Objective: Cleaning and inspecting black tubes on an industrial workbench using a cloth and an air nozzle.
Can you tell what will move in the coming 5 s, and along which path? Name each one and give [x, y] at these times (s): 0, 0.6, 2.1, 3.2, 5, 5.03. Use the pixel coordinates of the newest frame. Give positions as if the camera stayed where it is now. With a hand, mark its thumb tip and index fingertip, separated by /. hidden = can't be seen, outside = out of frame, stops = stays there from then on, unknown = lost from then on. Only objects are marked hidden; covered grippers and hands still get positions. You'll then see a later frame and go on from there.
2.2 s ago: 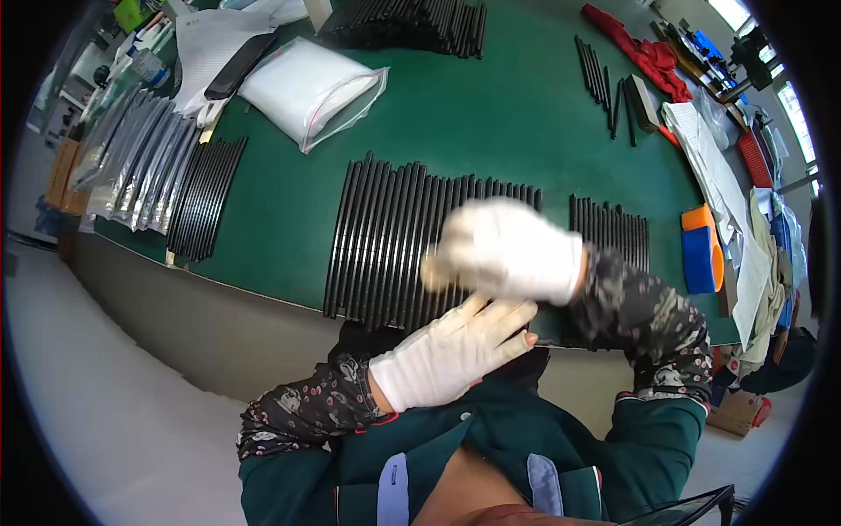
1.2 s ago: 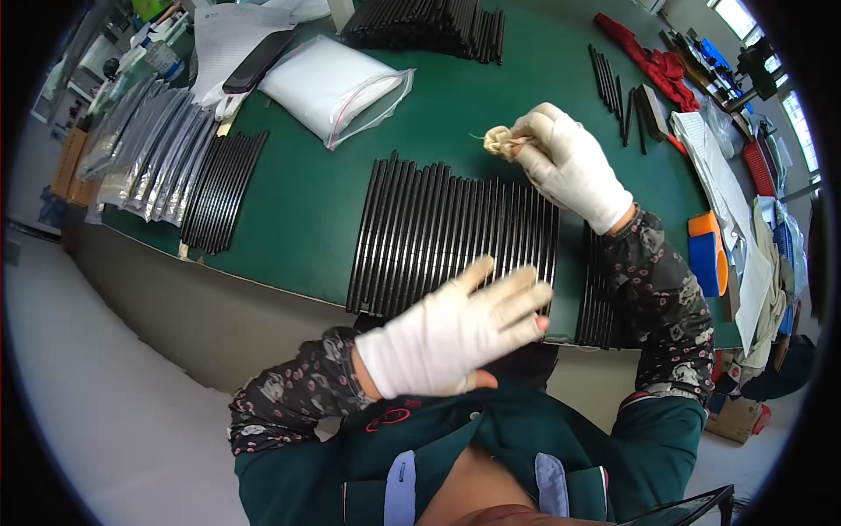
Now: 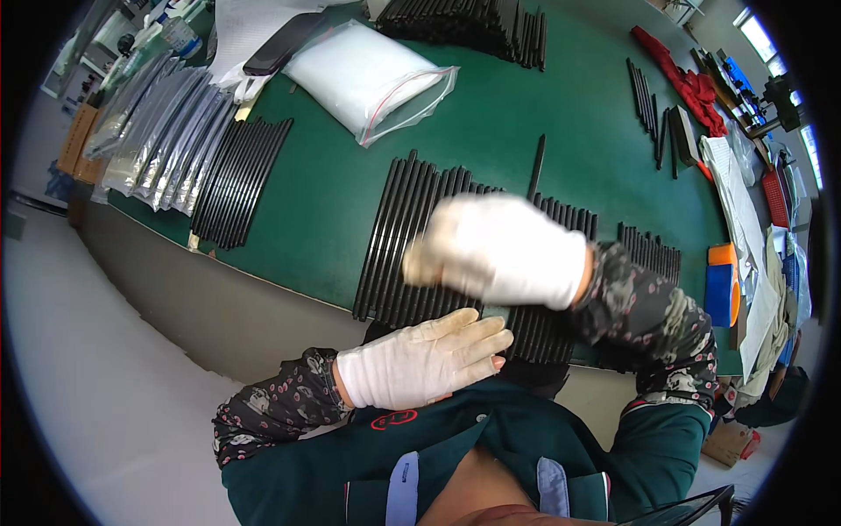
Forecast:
beige cleaning cloth: [420, 263] [509, 158] [504, 174] [652, 147] [526, 327] [536, 288]
large row of black tubes: [467, 260] [478, 259] [465, 255] [464, 258] [489, 267] [490, 268]
small row of black tubes: [648, 270] [648, 270] [648, 270] [657, 304] [668, 287] [668, 287]
left hand: [455, 389]/[498, 359] [446, 387]/[497, 357] [492, 396]/[548, 368] [567, 415]/[630, 374] [536, 416]/[593, 374] [537, 414]/[596, 373]
right hand: [434, 264]/[434, 255] [516, 158]/[517, 152] [514, 183]/[510, 180] [657, 146]/[653, 134] [546, 288]/[548, 284] [558, 262]/[558, 257]

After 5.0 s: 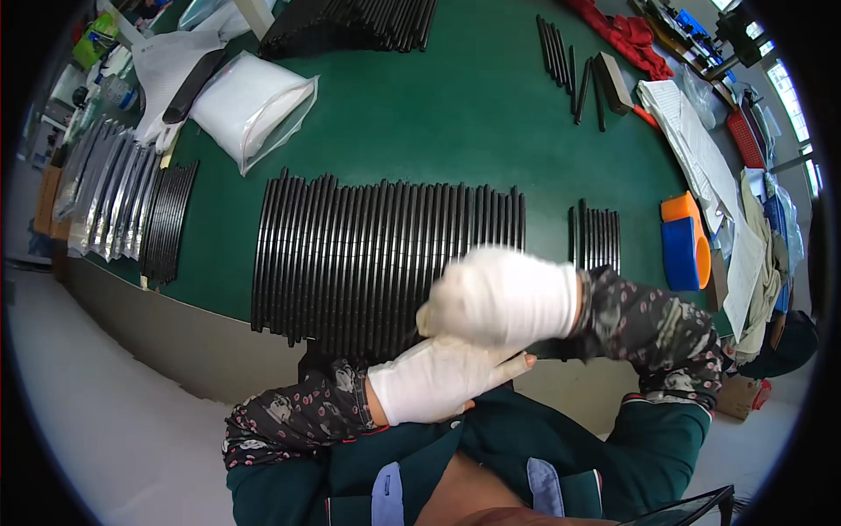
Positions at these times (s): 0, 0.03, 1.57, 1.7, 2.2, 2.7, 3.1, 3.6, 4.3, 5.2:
beige cleaning cloth: [428, 320] [433, 278] [488, 146] [522, 109] [629, 141] [512, 265] [530, 142] [527, 186] [480, 157] [543, 274]
large row of black tubes: [388, 263] [389, 264] [393, 256] [392, 252] [383, 244] [410, 258] [412, 257] [413, 256] [414, 257] [434, 273]
small row of black tubes: [595, 256] [595, 256] [595, 256] [595, 256] [576, 264] [557, 277] [561, 266] [560, 267] [561, 271] hidden
left hand: [470, 409]/[527, 361] [472, 407]/[530, 360] [463, 402]/[518, 356] [475, 401]/[531, 351] [557, 373]/[601, 325] [503, 414]/[564, 375] [503, 405]/[566, 372] [506, 404]/[565, 369] [496, 406]/[561, 373] [562, 250]/[580, 227]
right hand: [447, 276]/[446, 272] [455, 247]/[453, 242] [484, 173]/[485, 162] [529, 116]/[534, 107] [631, 146]/[631, 137] [523, 279]/[521, 268] [538, 144]/[536, 133] [529, 192]/[523, 182] [482, 164]/[490, 148] [554, 299]/[559, 280]

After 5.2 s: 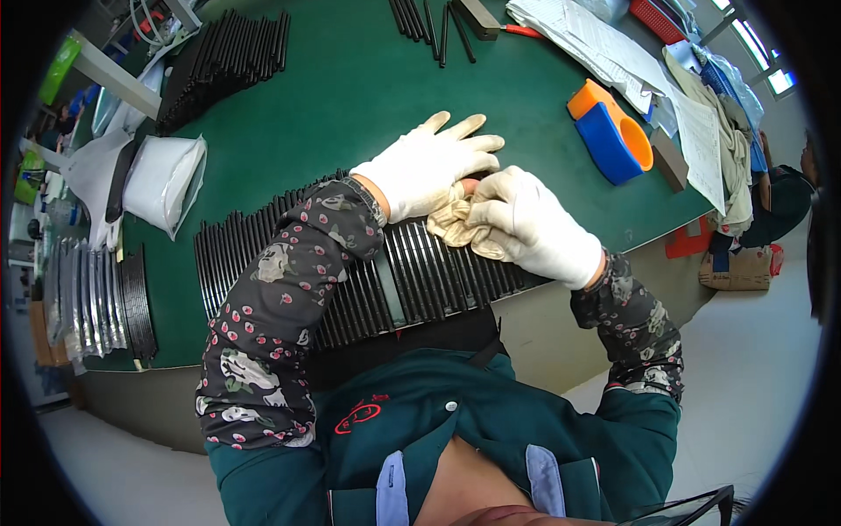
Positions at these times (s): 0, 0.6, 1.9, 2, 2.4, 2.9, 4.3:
beige cleaning cloth: [460, 224] [471, 325] [484, 304] [488, 320] [479, 281] [463, 261] [414, 326]
left hand: [480, 192]/[492, 163] [468, 185]/[490, 169] [496, 213]/[509, 168] [495, 211]/[510, 167] unknown
right hand: [484, 244]/[477, 223] [504, 325]/[489, 315] [510, 324]/[489, 314] [515, 322]/[494, 314] [513, 302]/[499, 286] [490, 286]/[485, 275] [452, 341]/[441, 334]

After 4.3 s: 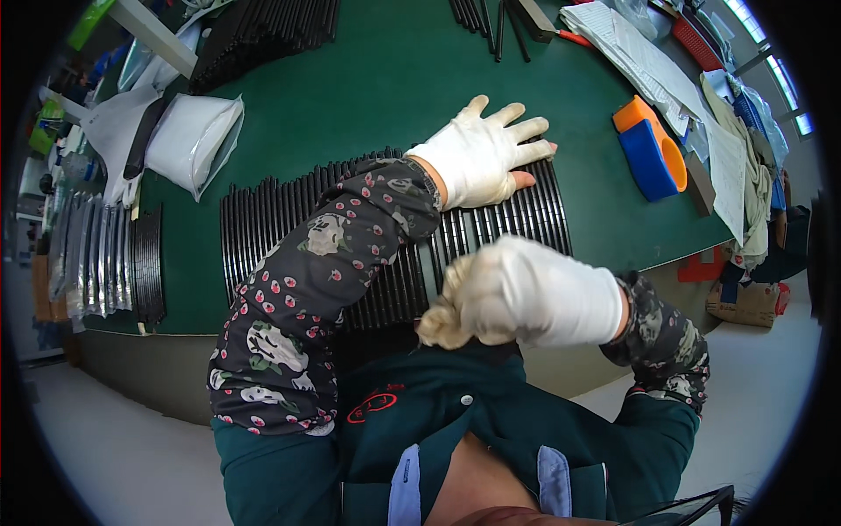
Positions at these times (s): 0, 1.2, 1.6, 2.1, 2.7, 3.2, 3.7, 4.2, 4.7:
beige cleaning cloth: [447, 316] [395, 231] [366, 271] [432, 361] [466, 379] [429, 395] [488, 257] [452, 375] [419, 302]
left hand: [524, 180]/[546, 144] [461, 188]/[490, 143] [471, 186]/[495, 138] [471, 184]/[491, 137] [398, 221]/[427, 157] [417, 226]/[446, 167] [516, 210]/[554, 183] [523, 213]/[556, 186] [524, 210]/[557, 183]
right hand: [484, 335]/[474, 326] [416, 246]/[397, 232] [378, 291]/[356, 283] [478, 377]/[453, 369] [462, 371]/[445, 369] [438, 408]/[408, 392] [507, 292]/[498, 282] [468, 389]/[465, 389] [468, 342]/[466, 331]

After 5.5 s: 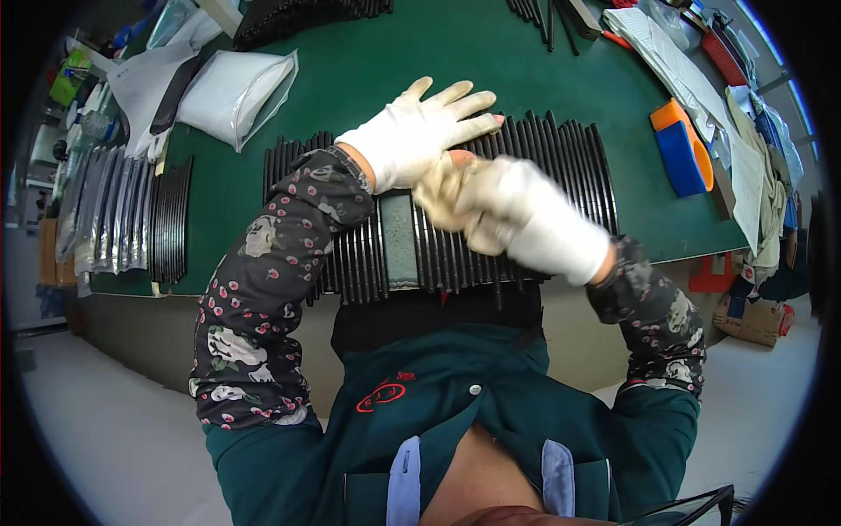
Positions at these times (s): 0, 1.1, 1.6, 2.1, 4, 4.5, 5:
beige cleaning cloth: [445, 195] [426, 218] [469, 172] [373, 256] [326, 286] [289, 311] [317, 219]
large row of black tubes: [436, 214] [437, 210] [427, 208] [439, 203] [429, 195] [434, 196] [438, 197]
left hand: [465, 160]/[495, 117] [482, 161]/[505, 118] [362, 151]/[389, 95] [423, 164]/[447, 113] [367, 159]/[385, 113] unknown
right hand: [476, 218]/[470, 213] [462, 251]/[448, 246] [491, 203]/[484, 176] [387, 292]/[373, 276] [346, 323]/[328, 310] [319, 314]/[301, 304] [330, 271]/[319, 258]

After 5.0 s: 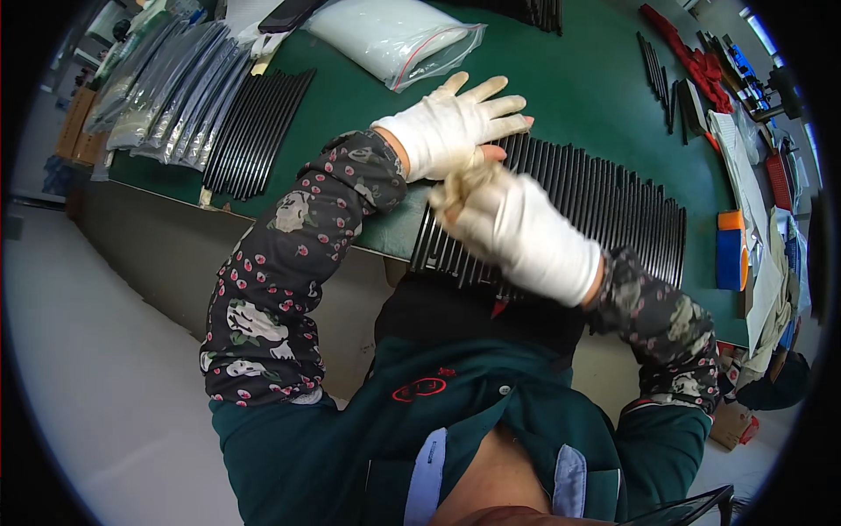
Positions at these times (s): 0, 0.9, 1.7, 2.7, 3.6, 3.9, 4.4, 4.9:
beige cleaning cloth: [460, 195] [580, 153] [534, 145] [498, 78] [491, 166] [606, 115] [452, 292] [422, 214]
left hand: [492, 151]/[525, 119] [456, 338]/[472, 222] [465, 315]/[496, 273] [490, 286]/[497, 274] [479, 292]/[490, 272] [469, 223]/[503, 186] [488, 163]/[523, 130] [485, 158]/[517, 127]
right hand: [453, 250]/[447, 234] [589, 176]/[584, 159] [550, 193]/[551, 173] [489, 114]/[491, 95] [525, 194]/[527, 179] [614, 129]/[617, 113] [472, 305]/[463, 286] [438, 262]/[436, 244]

